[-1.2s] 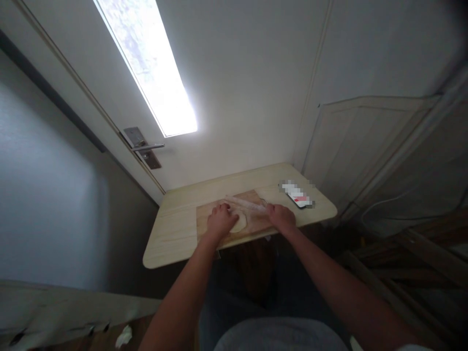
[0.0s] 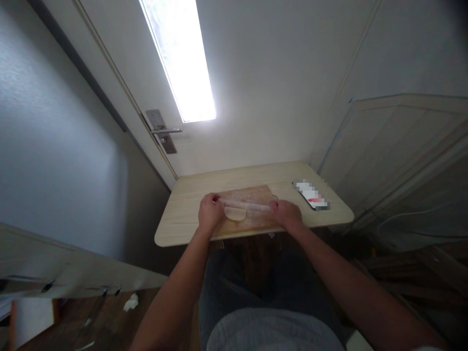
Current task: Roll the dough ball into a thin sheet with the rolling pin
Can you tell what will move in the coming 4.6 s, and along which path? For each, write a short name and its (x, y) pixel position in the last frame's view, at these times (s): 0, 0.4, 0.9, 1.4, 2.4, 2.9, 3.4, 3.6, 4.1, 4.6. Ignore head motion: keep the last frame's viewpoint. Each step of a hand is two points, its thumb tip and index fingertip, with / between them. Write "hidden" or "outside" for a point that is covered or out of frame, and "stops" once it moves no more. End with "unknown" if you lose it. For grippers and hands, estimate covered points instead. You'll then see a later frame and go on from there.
left hand: (218, 200)/(221, 198) (236, 197)/(236, 195) (237, 194)/(237, 192) (238, 191)/(236, 191) (236, 187)/(235, 188) (236, 184)/(235, 186) (237, 184)/(236, 185) (238, 185)/(236, 186) (237, 190)/(238, 186) (238, 193)/(238, 188)
right hand: (274, 202)/(276, 210) (267, 202)/(270, 203) (250, 201)/(253, 197) (251, 198)/(253, 196) (252, 194)/(253, 190) (252, 192)/(252, 187) (252, 192)/(254, 187) (252, 194)/(254, 188) (249, 200)/(253, 194) (248, 207)/(253, 199)

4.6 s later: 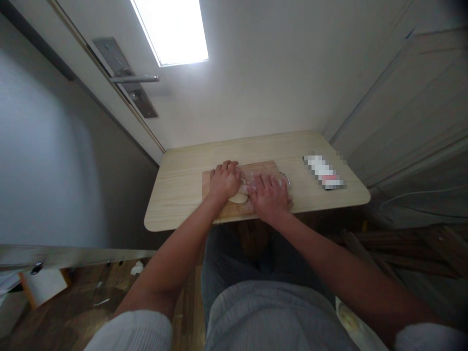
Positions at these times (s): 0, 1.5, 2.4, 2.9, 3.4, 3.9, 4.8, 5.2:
wooden rolling pin: (252, 190) (253, 202) (262, 195) (267, 186) (259, 190) (258, 188) (257, 185) (257, 183)
flat piece of dough: (238, 194) (238, 194) (235, 194) (248, 193) stops
left hand: (238, 171)/(237, 165) (235, 192)/(233, 181) (231, 199)/(220, 190) (242, 206)/(243, 186) (231, 196)/(235, 190) (243, 178)/(242, 170) (244, 170)/(245, 165) (244, 168)/(244, 161)
right hand: (251, 188)/(256, 177) (245, 217)/(253, 194) (268, 204)/(266, 197) (271, 193)/(270, 190) (270, 198)/(267, 193) (266, 194)/(264, 184) (263, 180)/(267, 170) (263, 178)/(267, 169)

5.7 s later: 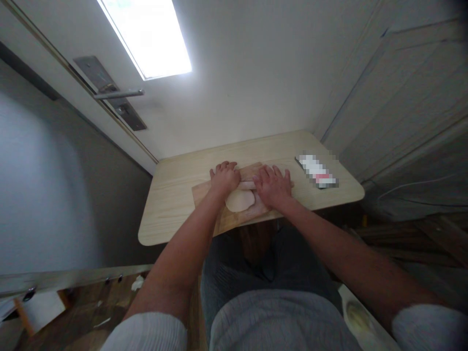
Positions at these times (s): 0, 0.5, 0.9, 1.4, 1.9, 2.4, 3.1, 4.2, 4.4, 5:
wooden rolling pin: (251, 185) (252, 190) (255, 196) (256, 204) (258, 210) (257, 215) (259, 190) (248, 186) (247, 184) (245, 180)
left hand: (236, 171)/(236, 164) (238, 176)/(239, 171) (239, 184)/(238, 179) (239, 195)/(238, 183) (237, 205)/(235, 188) (237, 216)/(233, 197) (225, 207)/(220, 196) (232, 174)/(233, 168) (232, 173)/(233, 166) (231, 169)/(231, 162)
right hand: (255, 177)/(259, 170) (257, 188)/(262, 176) (255, 206)/(265, 186) (254, 227)/(265, 201) (256, 238)/(265, 211) (263, 239)/(265, 218) (278, 200)/(274, 191) (255, 179)/(257, 171) (254, 174)/(255, 167) (251, 166)/(252, 157)

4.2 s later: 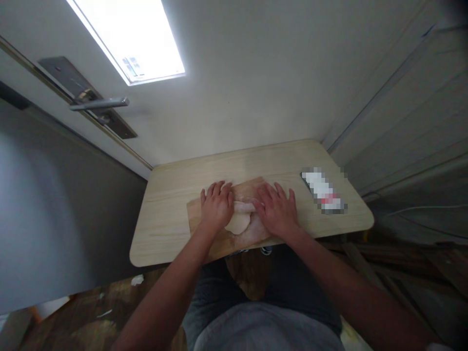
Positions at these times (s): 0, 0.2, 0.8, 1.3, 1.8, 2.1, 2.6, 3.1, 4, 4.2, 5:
wooden rolling pin: (247, 207) (246, 204) (245, 198) (247, 206) (251, 217) (254, 223) (265, 204) (269, 204) (284, 196) (282, 197) (269, 202)
flat piece of dough: (238, 219) (238, 219) (238, 219) (238, 219) (238, 219) (238, 219) (236, 217) (237, 217) (247, 209) (246, 212) (231, 220)
left hand: (231, 193)/(232, 184) (231, 191)/(232, 182) (230, 185)/(230, 175) (235, 197)/(233, 187) (240, 222)/(237, 203) (244, 239)/(239, 217) (228, 215)/(220, 214) (227, 212)/(225, 208) (258, 214)/(261, 202) (252, 227)/(250, 206) (243, 226)/(228, 206)
right hand: (255, 200)/(258, 189) (255, 195)/(257, 184) (252, 183)/(253, 171) (257, 197)/(258, 187) (263, 220)/(263, 201) (267, 227)/(264, 212) (282, 216)/(281, 207) (281, 216)/(281, 207) (294, 210)/(297, 201) (292, 210)/(293, 202) (281, 215)/(282, 206)

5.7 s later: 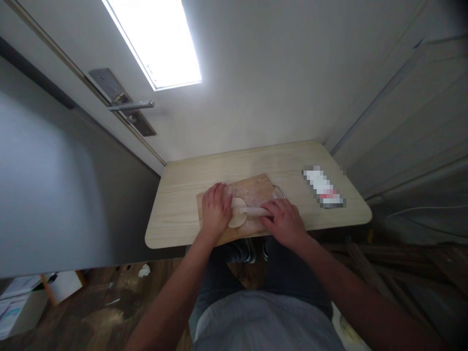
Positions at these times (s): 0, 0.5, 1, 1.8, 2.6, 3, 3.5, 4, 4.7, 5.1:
wooden rolling pin: (250, 211) (250, 207) (249, 202) (249, 196) (250, 199) (252, 207) (254, 216) (254, 217) (249, 204) (247, 199)
left hand: (230, 196)/(227, 187) (234, 189)/(233, 180) (235, 184)/(234, 176) (231, 173)/(231, 171) (234, 179)/(233, 175) (237, 196)/(236, 188) (238, 212)/(237, 199) (237, 217)/(234, 202) (235, 196)/(235, 186) (234, 189)/(234, 181)
right hand: (265, 216)/(262, 209) (256, 208)/(260, 194) (255, 198)/(260, 185) (256, 183)/(260, 174) (257, 190)/(262, 178) (260, 209)/(266, 193) (260, 228)/(268, 205) (260, 232)/(268, 208) (253, 200)/(261, 186) (251, 191)/(257, 179)

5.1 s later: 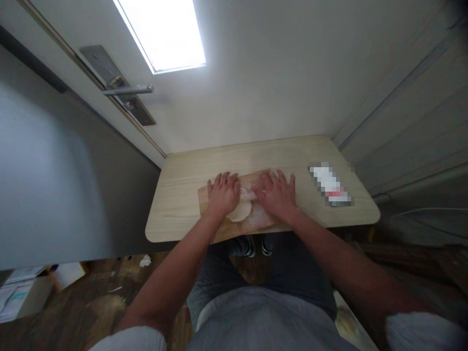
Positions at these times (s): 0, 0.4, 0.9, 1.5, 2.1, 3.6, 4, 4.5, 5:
wooden rolling pin: (251, 195) (250, 193) (248, 187) (250, 193) (256, 199) (272, 199) (271, 198) (268, 199) (271, 185)
flat piece of dough: (238, 206) (238, 206) (238, 206) (238, 206) (238, 206) hidden (239, 206) (235, 204) (247, 210)
left hand: (237, 184)/(237, 175) (236, 180)/(237, 172) (234, 173)/(234, 168) (238, 179)/(237, 173) (242, 185)/(243, 180) (263, 157)/(260, 154) (243, 191)/(236, 184) (237, 217)/(239, 210) (237, 228)/(243, 219)
right hand: (255, 187)/(262, 175) (254, 181)/(260, 170) (251, 172)/(257, 162) (254, 183)/(259, 173) (259, 203)/(264, 190) (274, 208)/(280, 202) (283, 210)/(285, 201) (276, 210)/(280, 204) (274, 199)/(282, 196)

